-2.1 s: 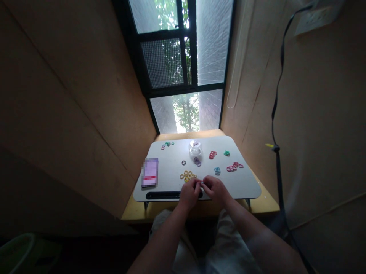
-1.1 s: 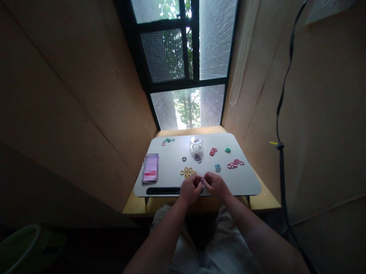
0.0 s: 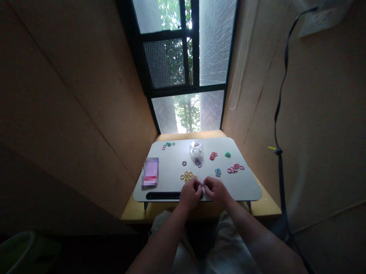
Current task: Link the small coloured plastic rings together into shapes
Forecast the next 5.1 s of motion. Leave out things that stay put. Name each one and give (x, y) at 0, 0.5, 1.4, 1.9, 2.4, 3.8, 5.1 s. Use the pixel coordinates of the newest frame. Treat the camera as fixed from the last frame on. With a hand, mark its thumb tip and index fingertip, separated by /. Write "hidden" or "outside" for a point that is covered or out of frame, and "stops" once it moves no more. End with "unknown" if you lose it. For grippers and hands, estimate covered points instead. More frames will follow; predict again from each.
right hand: (205, 186)/(206, 188) (205, 186)/(207, 188) (206, 186)/(207, 188) (206, 186)/(209, 190) (206, 186)/(209, 190) (207, 182)/(207, 184) (206, 183)/(202, 176)

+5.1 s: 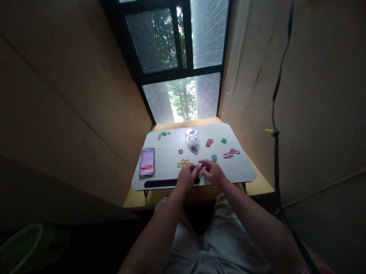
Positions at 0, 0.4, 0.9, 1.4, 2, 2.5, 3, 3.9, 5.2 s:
blue plastic ring: (200, 165) (200, 168) (200, 168) (201, 170) (200, 170) (200, 170) (200, 167) (202, 166) (215, 152)
right hand: (203, 169)/(198, 163) (201, 168)/(200, 169) (201, 170)/(201, 170) (202, 170)/(202, 170) (203, 171)/(202, 171) (202, 170)/(203, 170) (202, 168)/(202, 170) (204, 166)/(205, 168) (217, 154)/(215, 155)

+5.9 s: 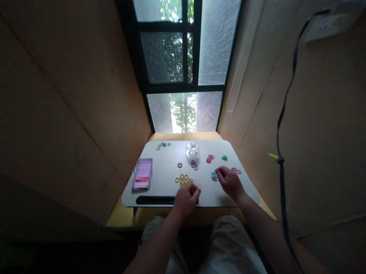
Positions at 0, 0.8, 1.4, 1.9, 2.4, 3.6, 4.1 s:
pink plastic ring: (199, 190) (154, 143) (159, 146) (157, 144) (195, 181) (197, 188) (197, 189)
purple plastic ring: (159, 146) (159, 146) (159, 146) (159, 145) (197, 183) (197, 186) (197, 187)
left hand: (199, 190)/(197, 194) (157, 147)/(156, 145) (161, 148)/(159, 148) (160, 146)/(159, 147) (196, 183)/(193, 182) (198, 188)/(198, 186) (197, 188)/(195, 189)
right hand: (216, 172)/(215, 175) (200, 185)/(206, 192) (200, 186)/(205, 193) (201, 186)/(204, 192) (202, 188)/(199, 185) (199, 185)/(199, 185) (200, 188)/(199, 187)

